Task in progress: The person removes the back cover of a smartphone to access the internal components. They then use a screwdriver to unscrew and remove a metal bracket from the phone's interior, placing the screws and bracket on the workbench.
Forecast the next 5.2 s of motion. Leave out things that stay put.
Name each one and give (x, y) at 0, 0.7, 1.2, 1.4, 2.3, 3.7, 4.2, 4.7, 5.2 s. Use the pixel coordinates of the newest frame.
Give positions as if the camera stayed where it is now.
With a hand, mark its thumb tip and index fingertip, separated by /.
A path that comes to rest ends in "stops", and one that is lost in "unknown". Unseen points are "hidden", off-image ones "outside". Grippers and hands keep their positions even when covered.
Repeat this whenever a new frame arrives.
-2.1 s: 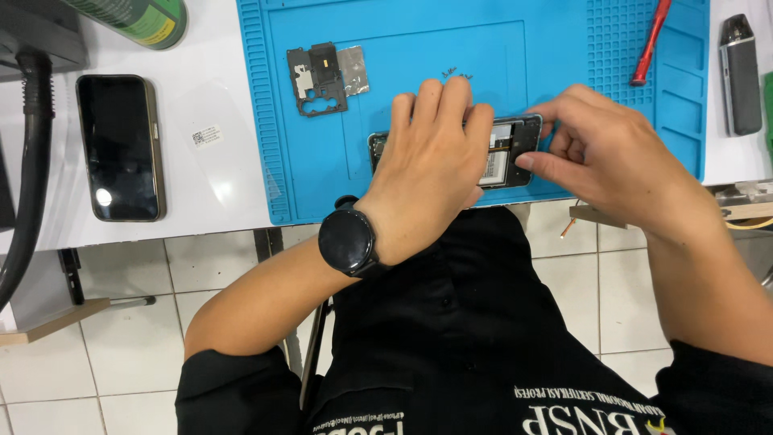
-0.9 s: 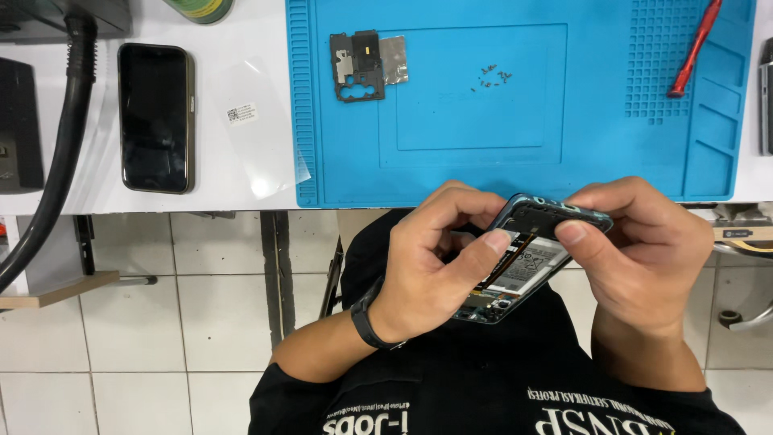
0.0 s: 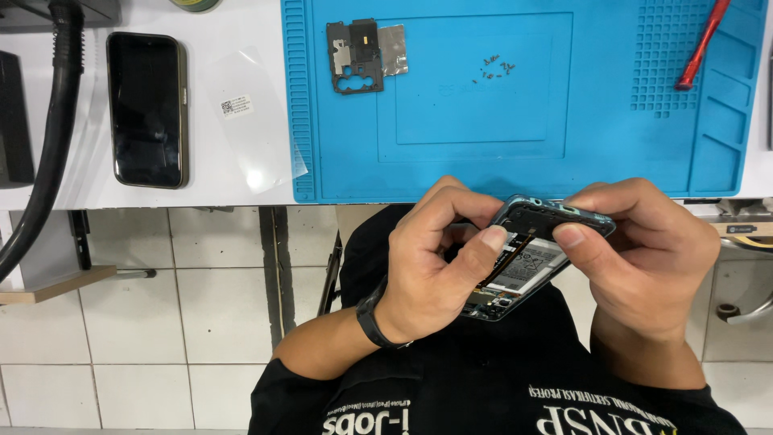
opened smartphone with exposed battery: (524, 257) (505, 286) (493, 289) (490, 289) (489, 287) (490, 288) (485, 282) (479, 282) (478, 283)
black plastic speaker cover: (543, 222) (525, 243) (508, 245) (505, 246) (502, 243) (505, 246) (510, 238) (496, 238) (490, 233)
left hand: (497, 230)/(502, 221) (486, 252)/(504, 220) (470, 255)/(483, 216) (466, 255)/(479, 218) (463, 251)/(476, 220) (460, 256)/(478, 221) (472, 255)/(481, 208) stops
right hand: (560, 224)/(577, 209) (536, 244)/(543, 227) (520, 248)/(522, 220) (515, 248)/(516, 220) (513, 249)/(513, 221) (515, 248)/(516, 221) (506, 248)/(506, 226) (502, 252)/(480, 225) (494, 251)/(491, 235)

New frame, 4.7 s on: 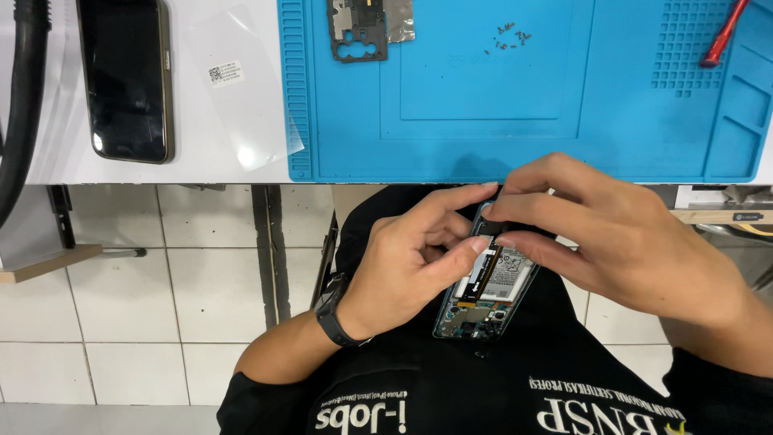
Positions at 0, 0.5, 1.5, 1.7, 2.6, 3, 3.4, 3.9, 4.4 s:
opened smartphone with exposed battery: (490, 272) (488, 274) (498, 273) (503, 270) (511, 260) (507, 262) (501, 264) (500, 267) (496, 269)
black plastic speaker cover: (507, 226) (501, 220) (636, 146) (568, 191) hidden hidden hidden hidden hidden
left hand: (483, 245)/(489, 186) (480, 243)/(490, 191) (478, 246)/(485, 199) (475, 245)/(480, 199) (471, 257)/(473, 233) (466, 251)/(468, 229) (465, 251)/(466, 236) (464, 249)/(458, 238) (459, 248)/(455, 238)
right hand: (515, 241)/(493, 211) (507, 240)/(504, 223) (636, 169)/(599, 175) (587, 260)/(555, 209) (512, 272)/(511, 257) (508, 274)/(504, 257) (506, 275)/(502, 257) stops

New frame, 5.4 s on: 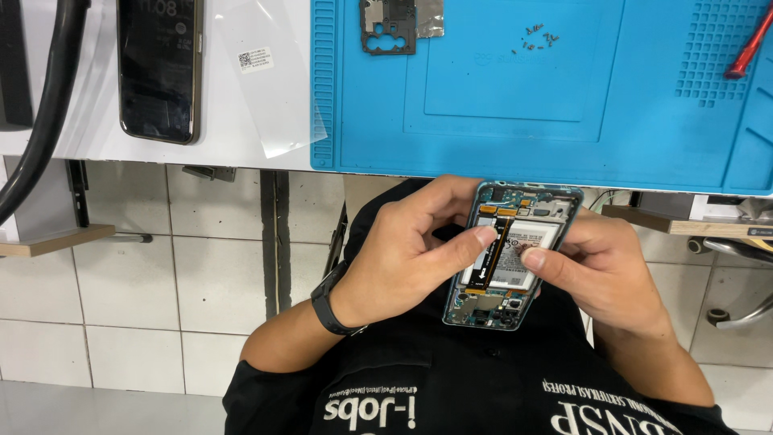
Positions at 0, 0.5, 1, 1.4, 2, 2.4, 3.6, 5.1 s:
opened smartphone with exposed battery: (510, 254) (501, 264) (490, 265) (495, 265) (495, 265) (492, 266) (490, 270) (499, 277)
black plastic speaker cover: hidden (655, 199) (590, 216) (535, 231) (527, 215) (526, 215) (523, 224) (519, 240)
left hand: (490, 234)/(498, 197) (488, 231)/(483, 204) (496, 235)/(499, 234) (498, 235)/(492, 237) (491, 234)/(501, 173) (479, 225)/(502, 177) (488, 215)/(491, 223) (488, 232)/(473, 250)
right hand: (529, 254)/(512, 242) (638, 205)/(673, 178) (504, 243)/(504, 226) (538, 247)/(557, 216) (524, 234)/(550, 207) (524, 237)/(550, 211) (516, 247)/(543, 217) (549, 256)/(540, 223)

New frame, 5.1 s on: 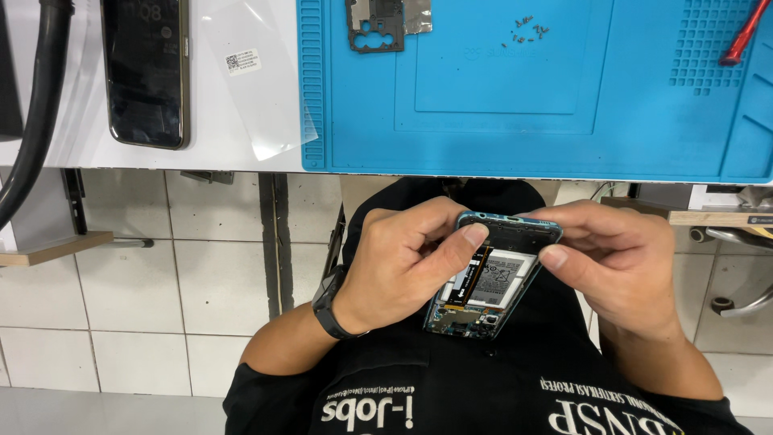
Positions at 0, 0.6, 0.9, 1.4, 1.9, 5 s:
opened smartphone with exposed battery: (490, 274) (487, 276) (490, 275) (490, 272) (496, 255) (507, 114)
black plastic speaker cover: (510, 237) (508, 242) (508, 238) (510, 230) (527, 201) (589, 114)
left hand: (477, 230)/(463, 248) (488, 242)/(468, 241) (489, 239)/(473, 238) (479, 236)/(468, 237) (487, 232)/(491, 210) (506, 90)/(493, 41)
right hand: (542, 252)/(532, 219) (529, 245)/(524, 231) (522, 241)/(532, 234) (531, 242)/(541, 243) (544, 224)/(549, 220) outside

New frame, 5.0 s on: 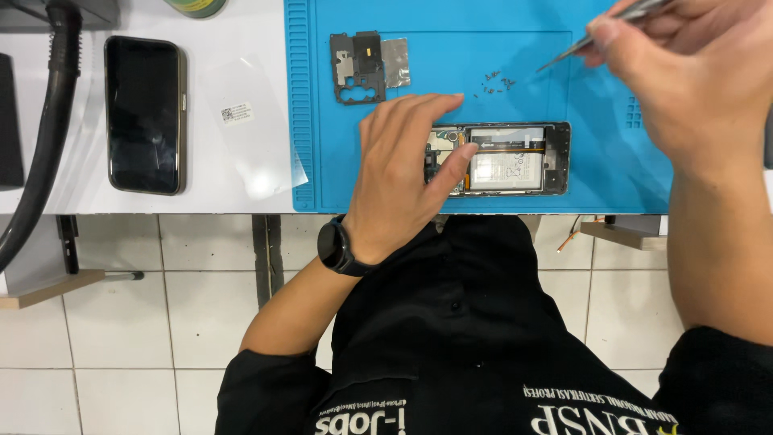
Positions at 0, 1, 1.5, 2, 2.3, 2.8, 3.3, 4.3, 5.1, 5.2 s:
silver precision screwdriver with black cap: (622, 18) (580, 64) (561, 87) (562, 92) (559, 91) (560, 91) (561, 93) (654, 146) (618, 149) (622, 150)
left hand: (472, 148)/(459, 105) (460, 142)/(453, 110) (465, 149)/(457, 139) (462, 146)/(455, 145) (462, 148)/(458, 147) (465, 148)/(458, 147) (463, 148)/(456, 150) stops
right hand: (577, 33)/(598, 40) (532, 73)/outside (510, 96)/(591, 45) (504, 100)/(594, 46) (509, 88)/(592, 44) (511, 84)/(592, 43) (503, 89)/(593, 48) (605, 142)/(693, 82) (619, 159)/(646, 88) (606, 157)/(647, 99)

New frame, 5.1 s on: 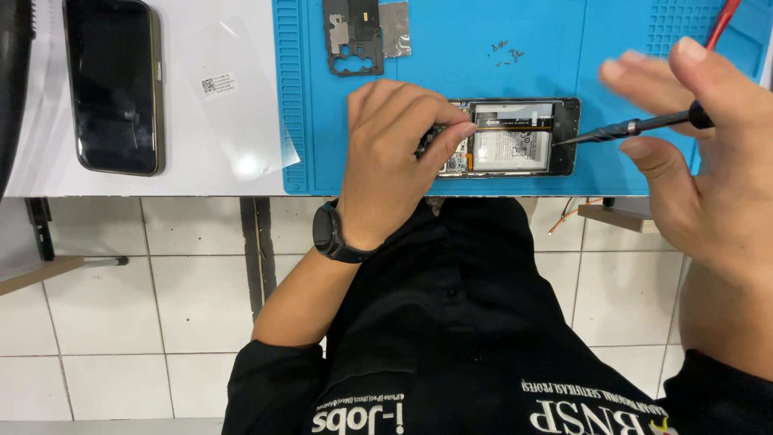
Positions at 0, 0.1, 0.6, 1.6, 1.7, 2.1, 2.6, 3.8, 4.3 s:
left hand: (473, 124)/(459, 132) (474, 124)/(460, 132) (476, 116)/(460, 129) (473, 64)/(458, 83) (487, 72)/(473, 87) (521, 132)/(495, 146) (529, 161)/(510, 179) (527, 154)/(506, 177) (527, 155)/(506, 177)
right hand: (634, 138)/(673, 58) (618, 136)/(669, 71) (629, 132)/(673, 53) (602, 131)/(665, 70) (615, 122)/(662, 68) (595, 139)/(654, 78) (611, 123)/(656, 76) (604, 122)/(654, 74) (589, 130)/(660, 73)

